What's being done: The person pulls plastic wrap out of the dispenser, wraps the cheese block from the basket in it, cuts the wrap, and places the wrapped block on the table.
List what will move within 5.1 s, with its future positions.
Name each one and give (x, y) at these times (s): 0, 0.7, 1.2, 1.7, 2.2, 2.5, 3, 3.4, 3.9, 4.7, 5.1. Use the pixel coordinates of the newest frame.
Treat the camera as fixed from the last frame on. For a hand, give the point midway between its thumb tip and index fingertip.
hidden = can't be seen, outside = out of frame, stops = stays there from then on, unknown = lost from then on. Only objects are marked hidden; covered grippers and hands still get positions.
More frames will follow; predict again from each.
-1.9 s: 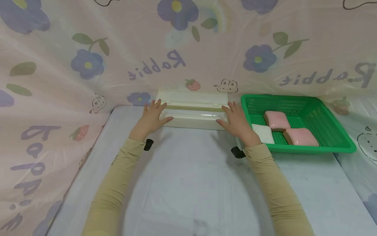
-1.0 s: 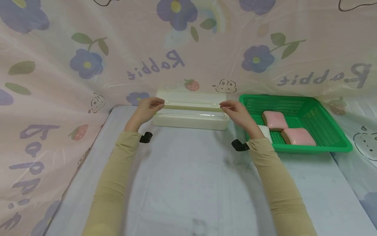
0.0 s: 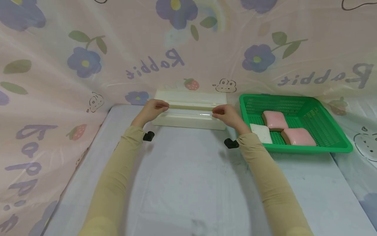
clear plastic wrap sheet: (190, 113) (189, 113) (190, 113) (190, 112) (189, 112) (188, 112) (189, 111) (189, 109) (188, 107) (189, 103) (189, 101)
left hand: (170, 107) (169, 112) (169, 112) (171, 109) (167, 110) (167, 110) (167, 108) (165, 105) (163, 101) (159, 93) (156, 89)
right hand: (215, 113) (212, 115) (212, 115) (212, 113) (212, 112) (213, 113) (215, 110) (217, 106) (219, 101) (225, 93) (226, 88)

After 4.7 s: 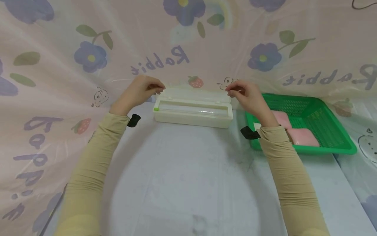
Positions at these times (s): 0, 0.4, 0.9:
left hand: (164, 90) (161, 85) (160, 79)
right hand: (230, 91) (232, 87) (236, 80)

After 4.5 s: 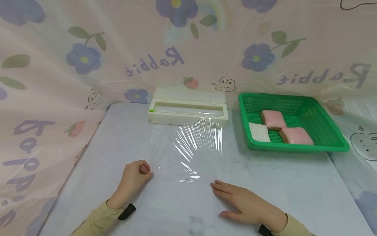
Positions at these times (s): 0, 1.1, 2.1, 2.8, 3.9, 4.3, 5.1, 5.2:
white square cheese block: (259, 132) (259, 132) (259, 132) (261, 130) (237, 102) (201, 133) (186, 156) (186, 156)
right hand: (219, 203) (227, 210) (268, 116) (265, 125) (251, 100) (212, 133) (196, 159) (196, 159)

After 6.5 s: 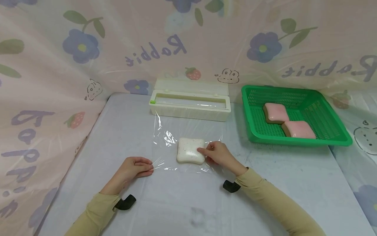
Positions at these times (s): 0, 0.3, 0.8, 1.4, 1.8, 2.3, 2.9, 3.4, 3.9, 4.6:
clear plastic wrap sheet: (188, 141) (189, 141) (188, 141) (188, 139) (189, 138) (190, 137) (190, 138) (190, 137) (191, 135) (192, 126)
white square cheese block: (191, 151) (191, 149) (191, 149) (191, 149) (191, 149) (191, 149) (191, 149) (190, 149) (191, 146) (192, 129)
left hand: (152, 167) (152, 167) (152, 168) (151, 162) (149, 152) (153, 149) (155, 146) (186, 156) (184, 151) (185, 125)
right hand: (205, 154) (219, 162) (223, 177) (225, 165) (223, 159) (220, 160) (221, 154) (199, 157) (199, 151) (204, 125)

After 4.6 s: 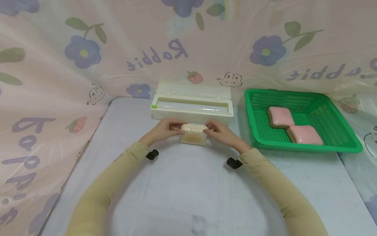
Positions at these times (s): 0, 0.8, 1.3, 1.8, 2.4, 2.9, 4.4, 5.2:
left hand: (187, 129) (186, 119) (170, 124) (164, 119) (165, 122) (162, 124) (157, 108) (158, 108)
right hand: (206, 129) (209, 124) (223, 128) (225, 125) (222, 125) (225, 132) (173, 100) (158, 102)

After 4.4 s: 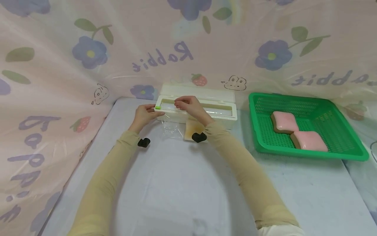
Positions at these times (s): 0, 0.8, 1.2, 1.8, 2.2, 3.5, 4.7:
small green slide cutter: (158, 108) (158, 108) (157, 107) (158, 107) (161, 108) (195, 112) (228, 116)
right hand: (177, 101) (162, 103) (160, 106) (160, 106) (163, 107) (197, 112) (232, 117)

